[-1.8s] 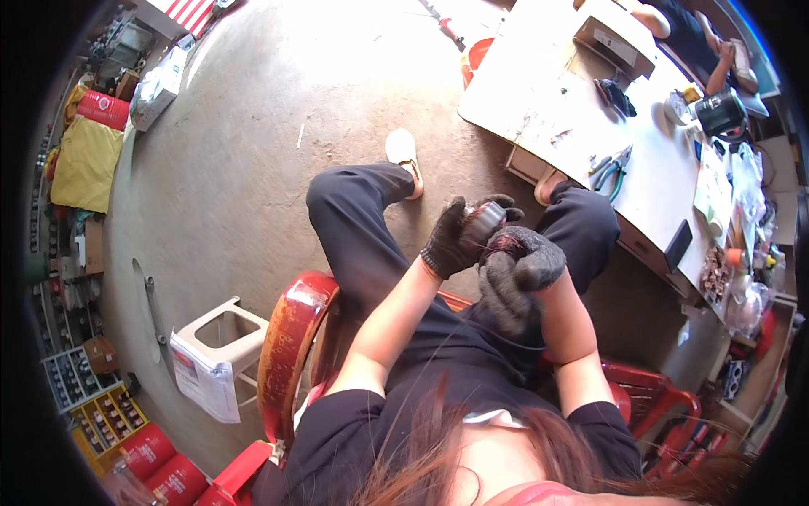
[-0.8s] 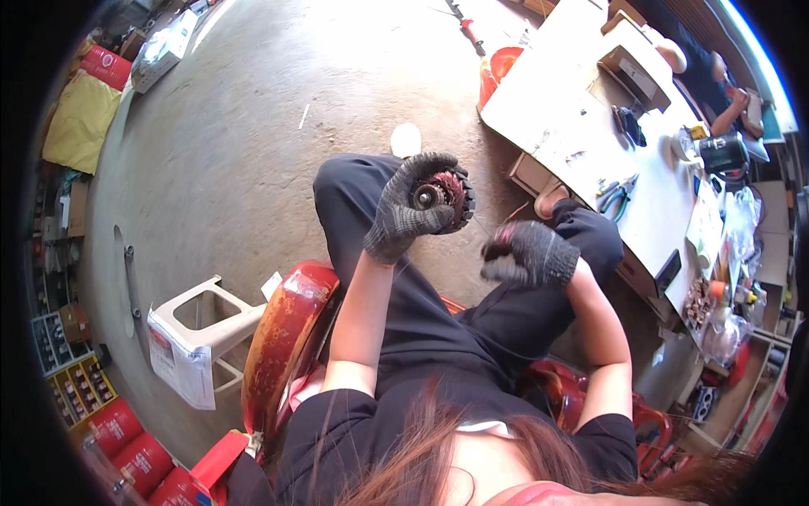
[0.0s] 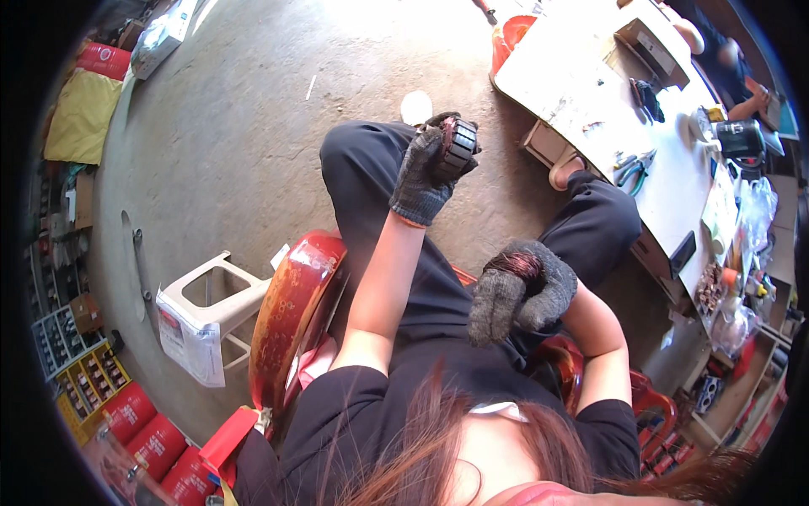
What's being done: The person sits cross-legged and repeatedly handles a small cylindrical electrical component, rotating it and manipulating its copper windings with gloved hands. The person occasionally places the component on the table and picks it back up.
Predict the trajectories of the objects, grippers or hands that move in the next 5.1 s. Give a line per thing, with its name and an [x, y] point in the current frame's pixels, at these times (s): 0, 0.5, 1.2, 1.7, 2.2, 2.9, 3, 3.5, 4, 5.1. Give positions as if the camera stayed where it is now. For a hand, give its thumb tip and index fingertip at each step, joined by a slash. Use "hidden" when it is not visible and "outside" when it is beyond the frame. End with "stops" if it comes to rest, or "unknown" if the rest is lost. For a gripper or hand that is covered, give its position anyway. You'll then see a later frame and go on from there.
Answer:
motor armature with copper windings: [456, 147] [473, 165] [472, 173] [470, 175] [471, 193] [473, 220] [478, 224] [466, 210] [496, 179] [483, 205]
coil of loose copper wire: [518, 263] [574, 244] [590, 238] [599, 230] [611, 224] [645, 206] [633, 225] [539, 215] [522, 298] [592, 255]
left hand: [427, 130]/[455, 117] [448, 146]/[476, 135] [452, 155]/[476, 142] [453, 155]/[473, 150] [455, 178]/[472, 168] [464, 210]/[480, 199] [470, 218]/[483, 203] [484, 249]/[477, 176] [498, 182]/[498, 147] [468, 193]/[485, 173]
right hand: [530, 336]/[502, 327] [592, 316]/[557, 319] [616, 304]/[578, 295] [615, 301]/[573, 292] [608, 278]/[573, 265] [684, 249]/[644, 247] [681, 244]/[641, 208] [508, 249]/[525, 232] [519, 363]/[520, 341] [639, 309]/[606, 322]

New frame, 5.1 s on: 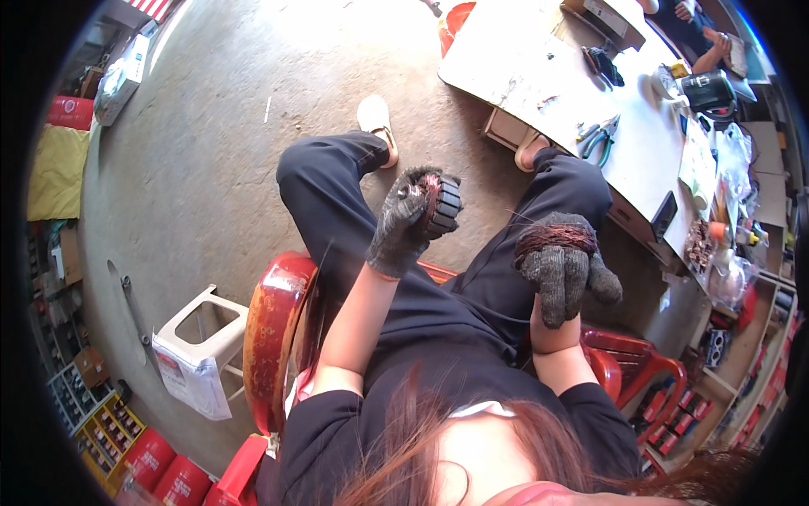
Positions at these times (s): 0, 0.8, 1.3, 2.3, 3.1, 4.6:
motor armature with copper windings: [437, 204] [414, 182] [461, 212] [477, 254] [453, 214] [444, 207]
coil of loose copper wire: [555, 238] [592, 239] [603, 213] [573, 207] [578, 194] [556, 242]
left hand: [418, 195]/[437, 170] [383, 171]/[407, 147] [442, 203]/[459, 183] [475, 263]/[478, 216] [440, 204]/[454, 182] [445, 211]/[456, 175]
right hand: [615, 287]/[581, 306] [663, 224]/[644, 276] [669, 203]/[664, 269] [521, 227]/[517, 195] [661, 194]/[599, 154] [608, 312]/[556, 321]

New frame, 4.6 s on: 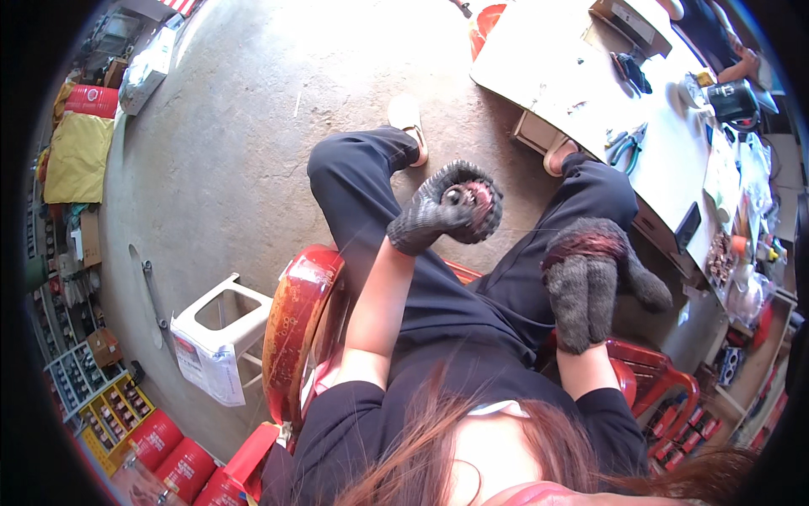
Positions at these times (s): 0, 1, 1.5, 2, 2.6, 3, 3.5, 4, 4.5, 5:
motor armature with copper windings: [474, 207] [400, 143] [449, 196] [438, 165] [445, 154] [430, 158] [451, 165] [457, 202] [481, 198] [481, 174]
coil of loose copper wire: [584, 247] [504, 283] [593, 131] [495, 275] [590, 135] [534, 238] [561, 142] [539, 212] [562, 192] [577, 215]
left hand: [476, 211]/[487, 176] [420, 155]/[400, 118] [463, 206]/[460, 169] [436, 163]/[435, 139] [464, 166]/[447, 136] [404, 137]/[432, 131] [476, 175]/[448, 141] [457, 182]/[476, 178] [452, 179]/[499, 171] [463, 158]/[490, 161]
right hand: [630, 320]/[579, 325] [506, 323]/[495, 305] [613, 143]/[570, 79] [563, 308]/[498, 336] [535, 144]/[565, 96] [538, 230]/[492, 241] [510, 154]/[536, 110] [615, 214]/[556, 255] [654, 223]/[579, 252] [636, 254]/[599, 276]

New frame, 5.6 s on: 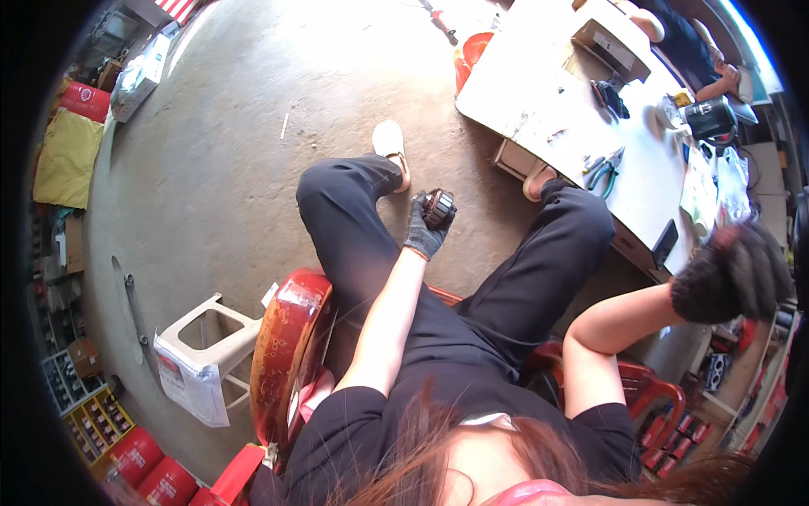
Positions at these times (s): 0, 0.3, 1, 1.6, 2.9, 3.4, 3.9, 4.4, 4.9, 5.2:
motor armature with copper windings: [439, 209] [462, 195] [505, 113] [532, 116] stops
coil of loose copper wire: [729, 240] [639, 207] [583, 170] [459, 220] [536, 174] [530, 173] [534, 204] [564, 172] [552, 173] [552, 178]
left hand: [417, 192]/[435, 191] [447, 183]/[461, 173] [514, 123]/[504, 97] [521, 137]/[500, 97] [474, 186]/[476, 176] [503, 189]/[509, 175] [503, 189]/[509, 177] [519, 193]/[518, 181] [519, 191]/[520, 182] [507, 189]/[494, 160]
right hand: [777, 274]/[769, 298] [684, 197]/[673, 216] [567, 172]/[546, 188] [488, 199]/[478, 189] [484, 206]/[498, 136] [490, 183]/[493, 134] [534, 243]/[504, 238] [576, 160]/[536, 130] [573, 160]/[552, 129] [568, 166]/[549, 134]

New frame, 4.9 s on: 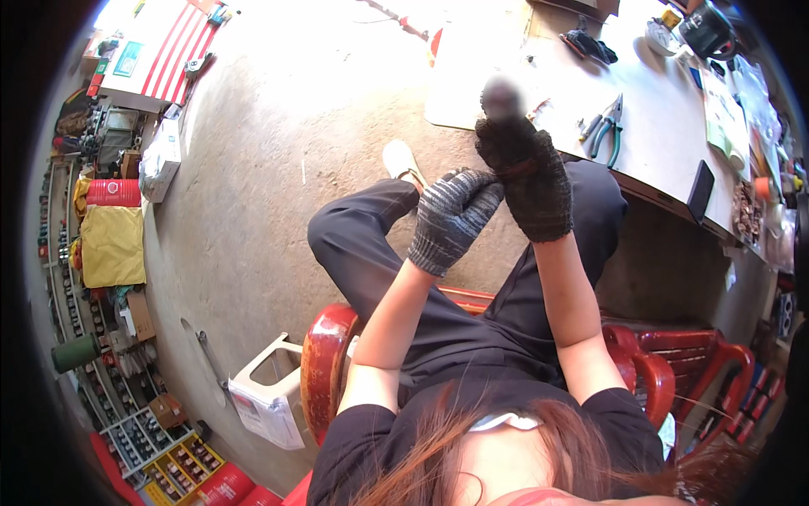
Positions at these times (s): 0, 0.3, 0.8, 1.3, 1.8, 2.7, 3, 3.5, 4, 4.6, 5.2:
motor armature with copper windings: [502, 99] [502, 99] [502, 99] [502, 99] [504, 95] [418, 200] [403, 218] [394, 228] [397, 225] [407, 226] [422, 227]
coil of loose copper wire: [521, 162] [522, 168] hidden hidden hidden [527, 191] [504, 213] [477, 208] [497, 202] [492, 203] [506, 202]
left hand: [493, 191]/[493, 181] [488, 189]/[467, 164] [478, 194]/[485, 185] [515, 184]/[513, 161] [522, 99]/[507, 90] [412, 203]/[415, 172] [408, 232]/[389, 192] [420, 251]/[374, 199] [422, 249]/[379, 198] [435, 246]/[390, 201] [448, 257]/[410, 196]
right hand: [540, 140]/[505, 115] [537, 148]/[501, 122] [496, 158]/[478, 150] [539, 152]/[524, 143] [554, 148]/[537, 140] [480, 195]/[481, 170] [446, 224]/[452, 184] [423, 239]/[424, 199] [442, 214]/[438, 193] [447, 220]/[444, 207] [454, 211]/[449, 203]

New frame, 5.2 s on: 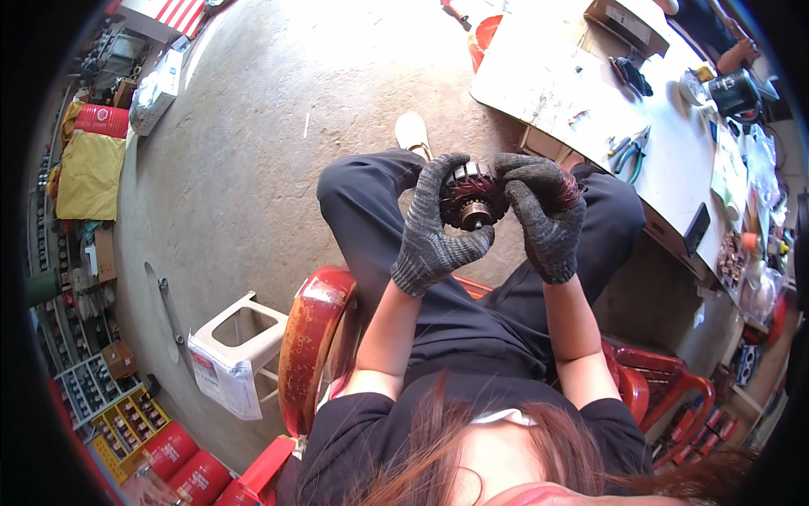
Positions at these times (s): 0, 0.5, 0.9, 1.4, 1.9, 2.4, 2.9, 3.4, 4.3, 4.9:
motor armature with copper windings: [473, 195] [466, 196] [469, 200] [472, 194] [486, 194] [471, 190] [470, 189] [465, 189] [453, 182] [453, 184]
coil of loose copper wire: [565, 190] [592, 177] [546, 177] [546, 180] [556, 181] [579, 192] [555, 199] [549, 206] [534, 207] [536, 200]
left hand: [488, 233]/[461, 162] [479, 225]/[455, 163] [484, 236]/[463, 171] [488, 224]/[464, 164] [501, 229]/[475, 166] [476, 206]/[460, 158] [458, 191]/[467, 160] [449, 184]/[465, 160] [465, 200]/[433, 155] [468, 203]/[435, 158]
right hand: [510, 187]/[509, 177] [541, 172]/[539, 151] [491, 198]/[492, 177] [494, 195]/[504, 177] [510, 191]/[512, 184] [530, 188]/[534, 172] [497, 210]/[512, 173] [490, 213]/[509, 174] [482, 202]/[488, 185] [490, 202]/[489, 192]

